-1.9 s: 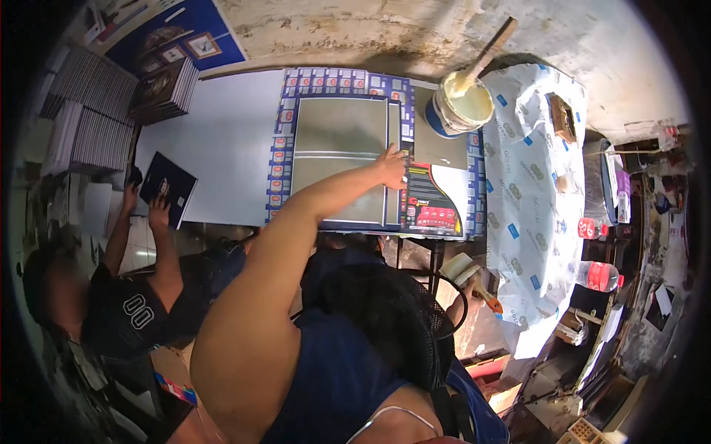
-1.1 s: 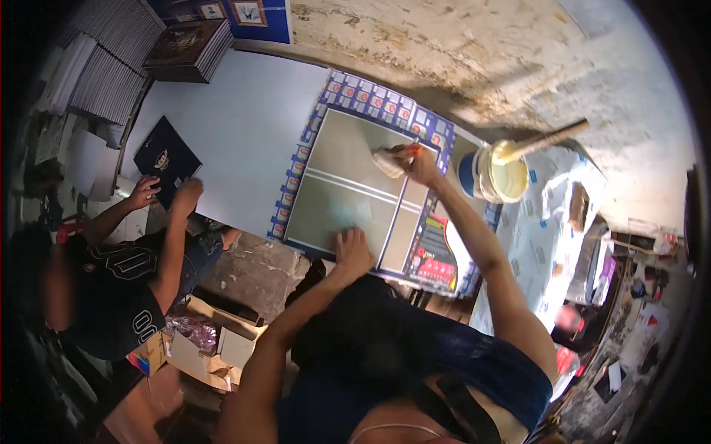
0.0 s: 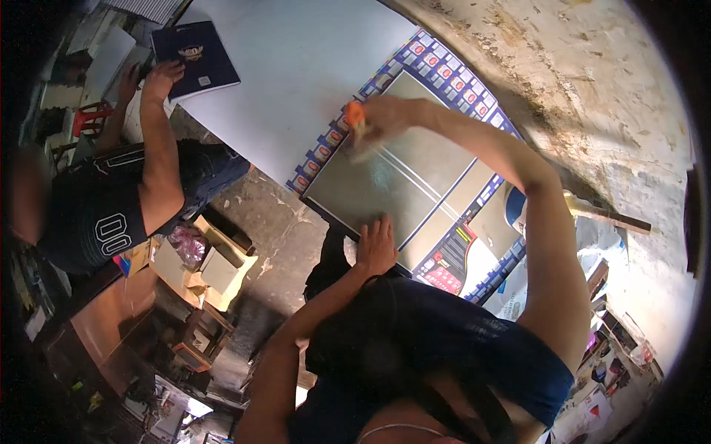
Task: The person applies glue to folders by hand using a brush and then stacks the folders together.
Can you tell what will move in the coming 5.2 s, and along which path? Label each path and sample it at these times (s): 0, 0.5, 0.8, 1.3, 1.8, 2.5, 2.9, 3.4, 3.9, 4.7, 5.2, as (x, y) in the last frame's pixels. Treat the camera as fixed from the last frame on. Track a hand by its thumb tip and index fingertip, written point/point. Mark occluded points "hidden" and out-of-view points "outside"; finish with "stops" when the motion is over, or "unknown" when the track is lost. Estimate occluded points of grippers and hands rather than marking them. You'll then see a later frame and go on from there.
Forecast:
glue brush with orange handle: (359, 131) (429, 196) (475, 182) (455, 177) (481, 319) (505, 232) stops
navy folder with grey lining: (394, 164) (394, 164) (394, 164) (393, 155) (318, 109) (290, 113) stops
stack of navy folders: (449, 211) (449, 211) (449, 211) (449, 211) (449, 211) (449, 211) (416, 183) (413, 177) (411, 185) stops
left hand: (393, 248)/(387, 219) (389, 246)/(385, 215) (375, 190)/(367, 169) (356, 121)/(344, 119) (276, 79)/(267, 78) (305, 183)/(292, 164) (334, 185)/(328, 180) (341, 207)/(343, 197) (355, 226)/(356, 223) (293, 262)/(286, 258) (296, 247)/(288, 236)
right hand: (364, 120)/(360, 110) (433, 203)/(430, 199) (472, 193)/(475, 185) (452, 168)/(454, 177) (484, 317)/(484, 315) (511, 231)/(518, 236) (417, 245)/(430, 241) (444, 158)/(469, 142) (445, 98)/(459, 101) (368, 236)/(384, 211) (382, 236)/(390, 208)

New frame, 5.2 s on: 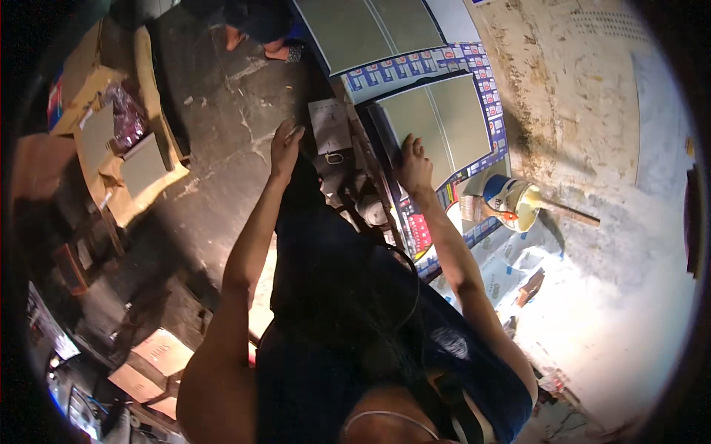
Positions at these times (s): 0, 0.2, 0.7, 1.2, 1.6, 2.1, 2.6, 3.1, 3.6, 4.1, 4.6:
stack of navy folders: (433, 128) (426, 134) (433, 134) (431, 137) (431, 136) (434, 136) (436, 136) (433, 135) (433, 139) (432, 139) (437, 142)
left hand: (300, 130)/(288, 121) (323, 133)/(315, 124) (404, 149)/(401, 140) (392, 152)/(388, 151) (390, 152)/(386, 150) (389, 153)/(384, 151) (390, 153)/(383, 150) (389, 153)/(382, 150) (438, 108)/(435, 108) (450, 101)/(444, 107) (476, 89)/(460, 69)
right hand: (393, 156)/(414, 133) (443, 149)/(449, 138) (487, 127)/(485, 126) (491, 124)/(485, 126) (494, 121)/(488, 123) (497, 118)/(486, 122) (496, 119)/(486, 119) (496, 118)/(491, 114) (494, 120)/(487, 115) (489, 117)/(480, 117) (483, 118)/(475, 121)

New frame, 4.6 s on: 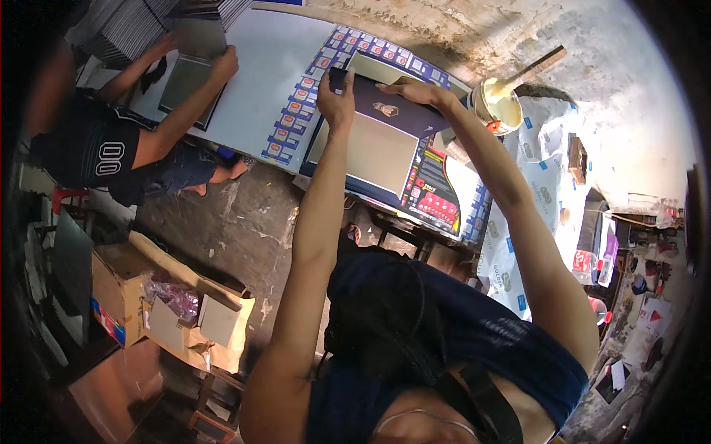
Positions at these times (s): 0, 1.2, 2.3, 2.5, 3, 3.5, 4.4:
stack of navy folders: (374, 138) (377, 138) (390, 124) (390, 124) (371, 125) (368, 135) (367, 134)
thin bunch of navy folders: (378, 94) (384, 85) (410, 53) (383, 54) (367, 123) (363, 116) hidden
left hand: (353, 73)/(331, 72) (345, 76)/(326, 77) (385, 164)/(340, 138) (331, 146)/(316, 138) (328, 152)/(324, 162) (301, 162)/(285, 164) (307, 168)/(317, 168)
right hand: (378, 88)/(384, 91) (379, 74)/(389, 79) outside outside (358, 183)/(349, 137) (382, 161)/(361, 153) (366, 68)/(385, 68)

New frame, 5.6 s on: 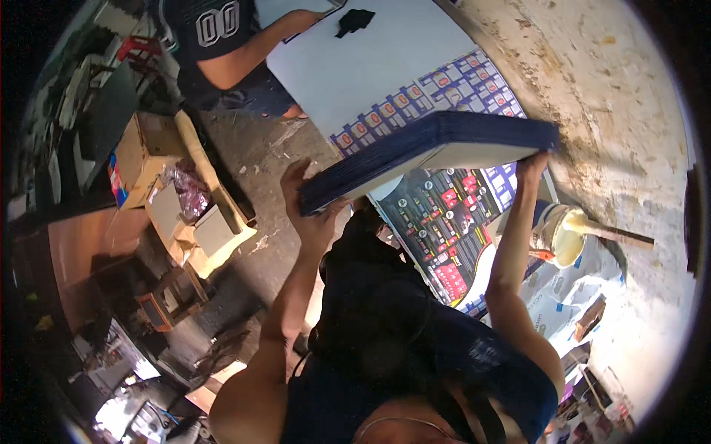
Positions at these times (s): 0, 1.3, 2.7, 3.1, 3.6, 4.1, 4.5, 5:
stack of navy folders: (433, 150) (427, 148) (411, 180) (406, 183) (402, 184) (397, 189) stops
left hand: (348, 197)/(305, 166) (359, 185)/(338, 173) (371, 167)/(384, 162) (365, 181)/(381, 173) (361, 181)/(367, 170) (359, 183)/(367, 174) (353, 184)/(365, 174) (345, 187)/(366, 174)
right hand: (539, 134)/(531, 124) (515, 145)/(514, 140) (442, 197)/(447, 183) (448, 187)/(455, 180) (453, 182)/(462, 163) (457, 180)/(467, 156) (463, 175)/(467, 153) (479, 166)/(471, 162)

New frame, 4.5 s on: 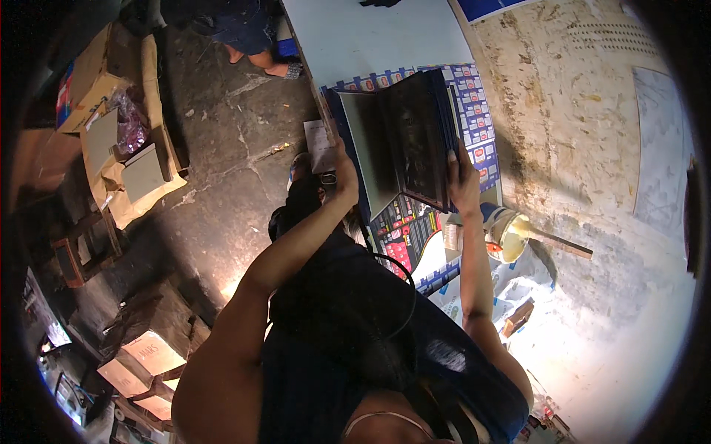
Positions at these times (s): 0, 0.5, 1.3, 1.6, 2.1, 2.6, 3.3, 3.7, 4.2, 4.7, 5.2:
left hand: (338, 137)/(345, 133) (325, 139)/(345, 134) (317, 138)/(311, 145) (326, 133)/(317, 147) (333, 143)/(322, 136) (133, 189)/(135, 192) (145, 218)/(147, 225) (94, 165)/(97, 170) (94, 163)/(98, 168) (154, 292)/(164, 291) (182, 325)/(194, 317)
right hand: (455, 153)/(458, 138) (463, 152)/(453, 148) (462, 131)/(465, 126) (461, 113)/(465, 125) (453, 108)/(479, 115) (293, 83)/(315, 64) (116, 59)/(122, 50) (97, 69)/(105, 61) (129, 65)/(139, 59) (138, 114)/(149, 108) (115, 163)/(123, 154)

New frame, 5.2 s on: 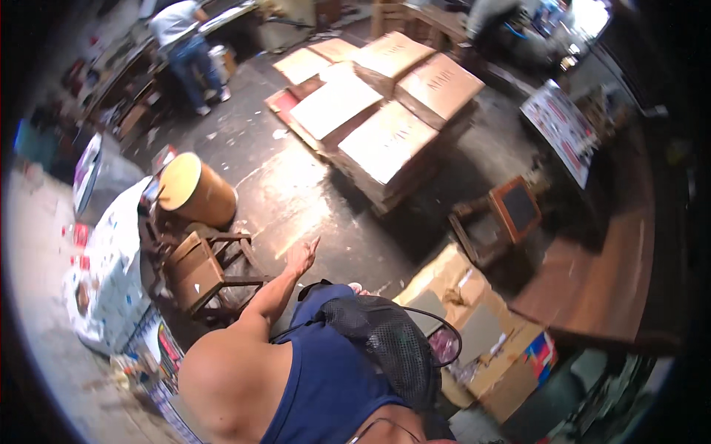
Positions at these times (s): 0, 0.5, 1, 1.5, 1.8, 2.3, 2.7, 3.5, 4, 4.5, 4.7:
white paper wrapper with green print: hidden hidden (82, 185) (82, 185) (82, 185) (82, 185) (82, 185) (81, 185) (79, 171) (88, 158) (95, 144)
left hand: (317, 244)/(309, 251) (293, 202)/(290, 203) (257, 120)/(260, 113) (232, 101)/(233, 105) (212, 85)/(209, 87) (161, 103)/(166, 105) (118, 142)/(129, 142) (94, 178)/(99, 182) (94, 169)/(99, 171) (106, 156)/(111, 157) (112, 145)/(118, 144)
right hand: (429, 357)/(425, 361) (401, 176)/(401, 168) (246, 87)/(248, 90) (202, 87)/(202, 93) (185, 86)/(186, 93) (171, 86)/(175, 95) (166, 99)/(173, 101) (98, 134)/(104, 134) (97, 145)/(102, 139) (93, 154)/(89, 148) (113, 131)/(101, 138)

